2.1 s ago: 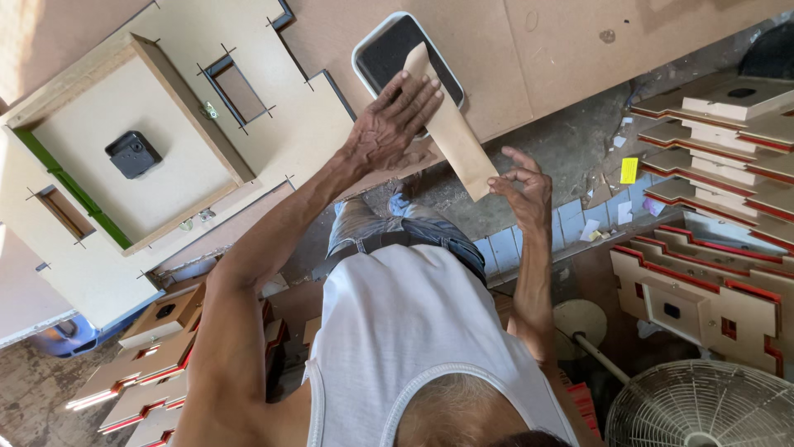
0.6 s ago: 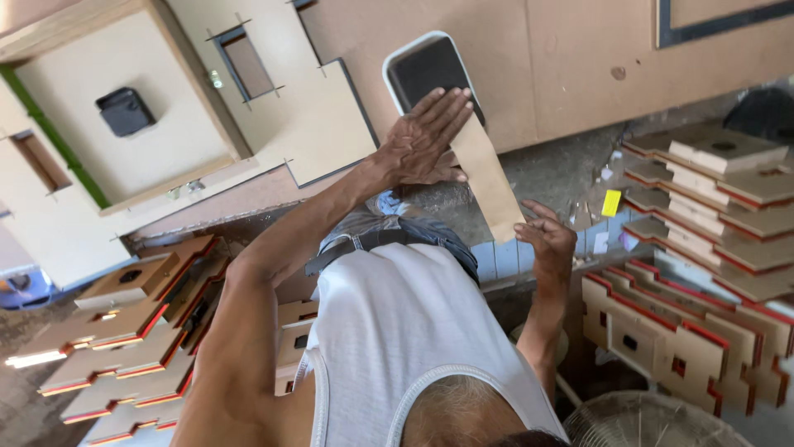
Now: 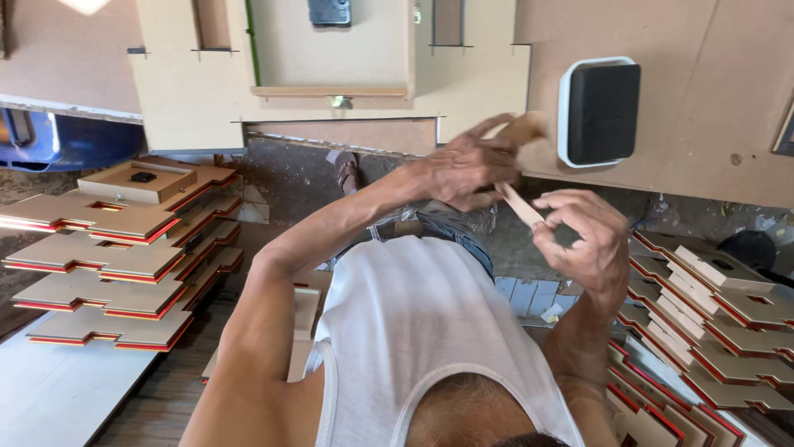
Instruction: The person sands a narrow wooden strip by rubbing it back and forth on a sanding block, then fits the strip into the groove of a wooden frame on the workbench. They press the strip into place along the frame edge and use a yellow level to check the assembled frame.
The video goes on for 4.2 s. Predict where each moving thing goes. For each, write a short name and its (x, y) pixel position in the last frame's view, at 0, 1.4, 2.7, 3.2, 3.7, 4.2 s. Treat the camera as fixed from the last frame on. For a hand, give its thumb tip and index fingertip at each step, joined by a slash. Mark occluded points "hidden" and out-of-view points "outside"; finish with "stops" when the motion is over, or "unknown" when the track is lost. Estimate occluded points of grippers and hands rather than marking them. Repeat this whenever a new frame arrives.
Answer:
brown paper tape strip: (509, 186) (365, 104) stops
left hand: (499, 197)/(507, 186) (290, 94)/(283, 89) (284, 93)/(270, 80) (304, 93)/(298, 76) (302, 93)/(296, 75) (329, 98)/(321, 69)
right hand: (541, 224)/(552, 224) (434, 100)/(445, 100) (436, 93)/(456, 63) (418, 98)/(431, 84) (405, 94)/(415, 83) (407, 93)/(415, 81)

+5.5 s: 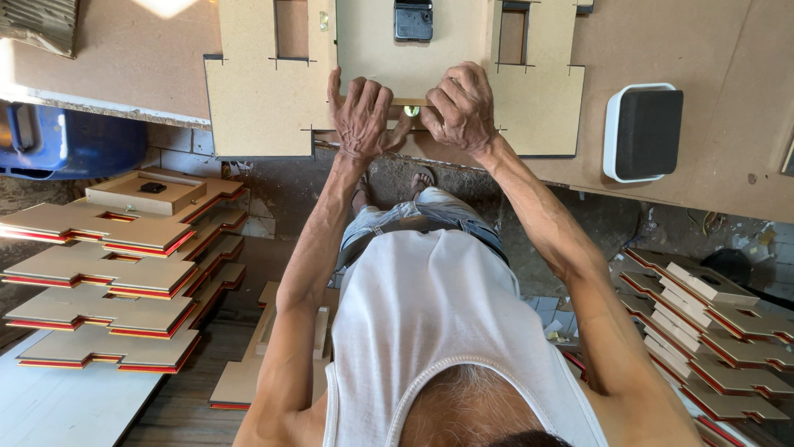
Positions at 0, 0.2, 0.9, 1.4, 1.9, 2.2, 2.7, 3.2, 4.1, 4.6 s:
left hand: (403, 109)/(384, 99) (399, 108)/(384, 100) (388, 149)/(389, 124) (359, 148)/(337, 110) (415, 157)/(410, 124) (433, 146)/(434, 126) (466, 118)/(458, 102) (453, 123)/(460, 113) (371, 120)/(359, 79) (399, 117)/(389, 107)
right hand: (425, 102)/(434, 100) (424, 103)/(433, 102) (406, 157)/(403, 133) (466, 158)/(470, 128) (481, 155)/(483, 133) (452, 153)/(456, 132) (495, 110)/(502, 96) (492, 132)/(494, 120) (494, 118)/(497, 107) (424, 124)/(438, 108)

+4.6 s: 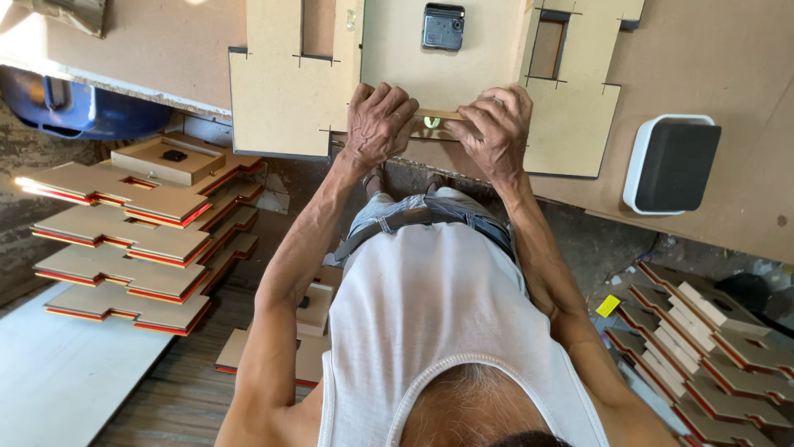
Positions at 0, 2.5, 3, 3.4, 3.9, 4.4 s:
brown paper tape strip: hidden hidden hidden hidden (161, 14) (590, 200)

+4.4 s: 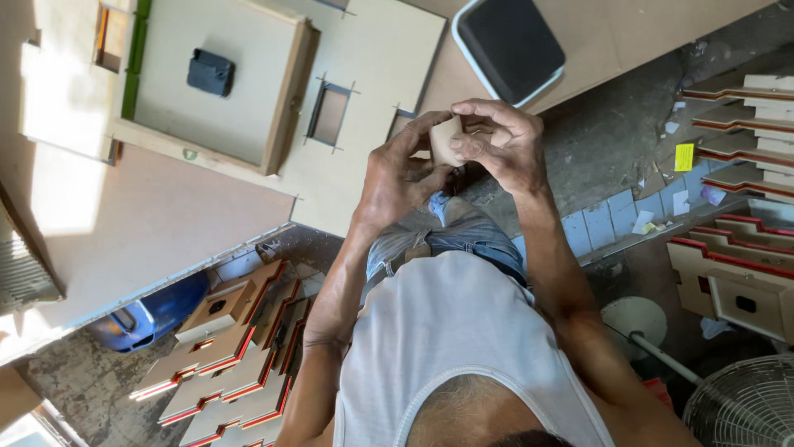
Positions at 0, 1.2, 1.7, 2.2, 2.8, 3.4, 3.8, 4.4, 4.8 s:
wooden clock frame panel: (211, 73) (211, 73) (211, 73) (211, 73) (211, 73) (211, 73) (211, 73) (211, 73) (242, 96)
brown paper tape strip: (447, 140) (481, 80) (482, 48) (479, 44) (483, 46) (477, 55) (510, 83) (550, 109) (608, 83)
left hand: (447, 172)/(441, 112) (476, 77)/(473, 39) (506, 104)/(521, 63) (523, 138)/(533, 77) (511, 151)/(511, 49) (523, 136)/(514, 56) (528, 124)/(517, 48) (528, 114)/(524, 33) (434, 164)/(423, 111)
right hand: (454, 145)/(458, 106) (498, 86)/(504, 80) (515, 86)/(537, 73) (562, 100)/(574, 92) (506, 98)/(532, 73) (507, 99)/(518, 108) (549, 150)/(554, 156) (596, 177)/(597, 176) (660, 137)/(671, 147)

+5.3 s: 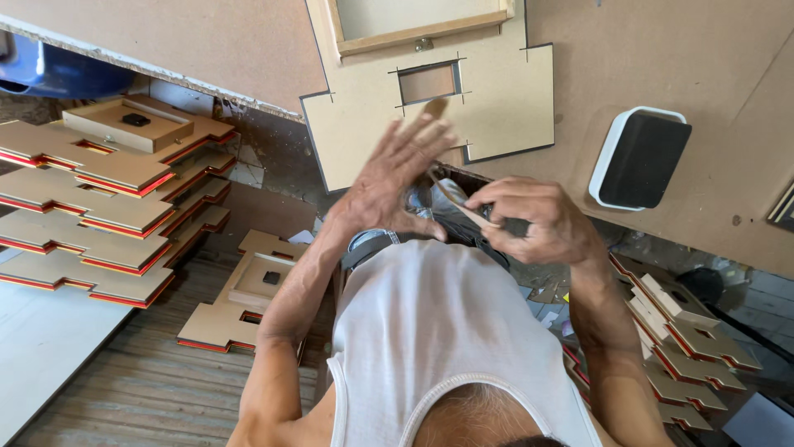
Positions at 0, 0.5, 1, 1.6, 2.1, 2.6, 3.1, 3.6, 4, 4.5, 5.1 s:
brown paper tape strip: (444, 184) (437, 88) (422, 54) (425, 50) (429, 43) (432, 38) (427, 38) (415, 43) (412, 44) (388, 51) (431, 40)
left hand: (438, 230)/(448, 147) (356, 106)/(347, 103) (341, 60)/(331, 55) (348, 62)/(334, 57) (333, 66)/(326, 62) (331, 67)/(325, 62) (332, 68)/(326, 65) (327, 67)/(319, 65) (341, 63)/(333, 61) (354, 57)/(341, 50) (362, 61)/(373, 39)
right hand: (492, 229)/(506, 224) (502, 68)/(510, 67) (507, 37)/(516, 40) (510, 39)/(521, 39) (502, 35)/(511, 37) (502, 31)/(510, 30) (503, 30)/(509, 30) (500, 29)/(511, 28) (502, 40)/outside (447, 44)/(448, 8) (471, 35)/(486, 25)

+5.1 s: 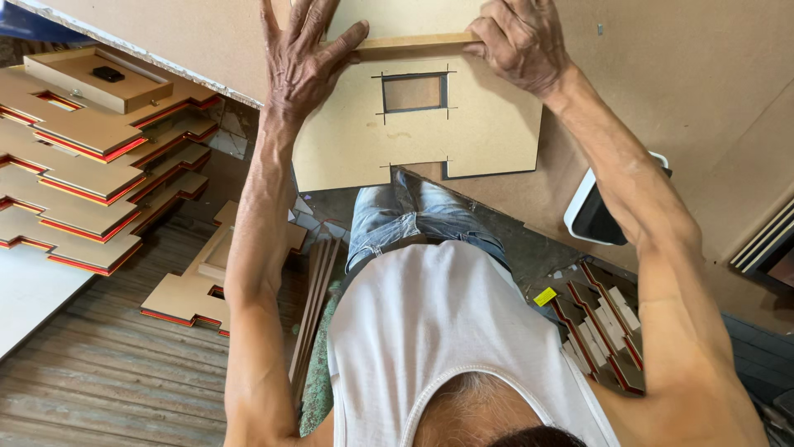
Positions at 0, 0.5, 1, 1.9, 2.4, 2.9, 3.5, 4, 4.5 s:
brown paper tape strip: (416, 55) (413, 54) (411, 71) stops
left hand: (351, 51)/(364, 31) (340, 58)/(352, 37) (338, 66)/(360, 47) (350, 97)/(320, 61) (393, 53)/(392, 28) (441, 69)/(439, 50) (452, 62)/(441, 38) (447, 66)/(436, 39) (444, 16)/outside
right hand: (468, 42)/(484, 33) (487, 32)/(487, 34) (465, 86)/(459, 70) (465, 118)/(477, 78) (445, 121)/(464, 78) (433, 107)/(437, 84) (496, 61)/(517, 40) (494, 116)/(510, 96) (512, 134)/(523, 115)

